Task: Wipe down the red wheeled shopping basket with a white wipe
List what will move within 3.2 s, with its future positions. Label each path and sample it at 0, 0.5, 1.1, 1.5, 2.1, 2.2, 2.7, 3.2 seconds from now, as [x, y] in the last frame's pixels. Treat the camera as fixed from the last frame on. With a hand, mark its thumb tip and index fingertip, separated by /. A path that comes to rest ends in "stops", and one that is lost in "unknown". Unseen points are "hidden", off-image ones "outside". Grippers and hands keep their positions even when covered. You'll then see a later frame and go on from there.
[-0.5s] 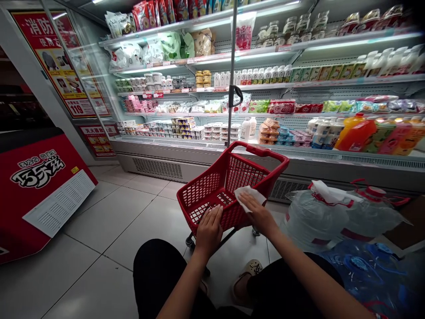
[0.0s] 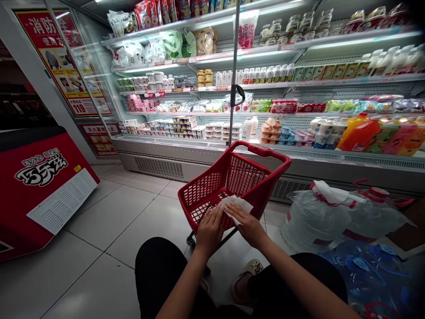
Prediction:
white wipe: [236, 206] [241, 201] [237, 204] [249, 197] [240, 204] [247, 200] [251, 198] [241, 214]
left hand: [218, 223]/[225, 206] [214, 230]/[221, 211] [217, 227]/[217, 206] [210, 225]/[221, 212] [218, 223]/[222, 208] [221, 223]/[225, 208] [222, 230]/[230, 215] [220, 229]/[226, 212]
right hand: [240, 222]/[225, 207] [239, 216]/[228, 202] [237, 219]/[225, 203] [249, 212]/[237, 197] [244, 221]/[229, 206] [248, 215]/[235, 200] [250, 211]/[241, 199] [251, 235]/[232, 218]

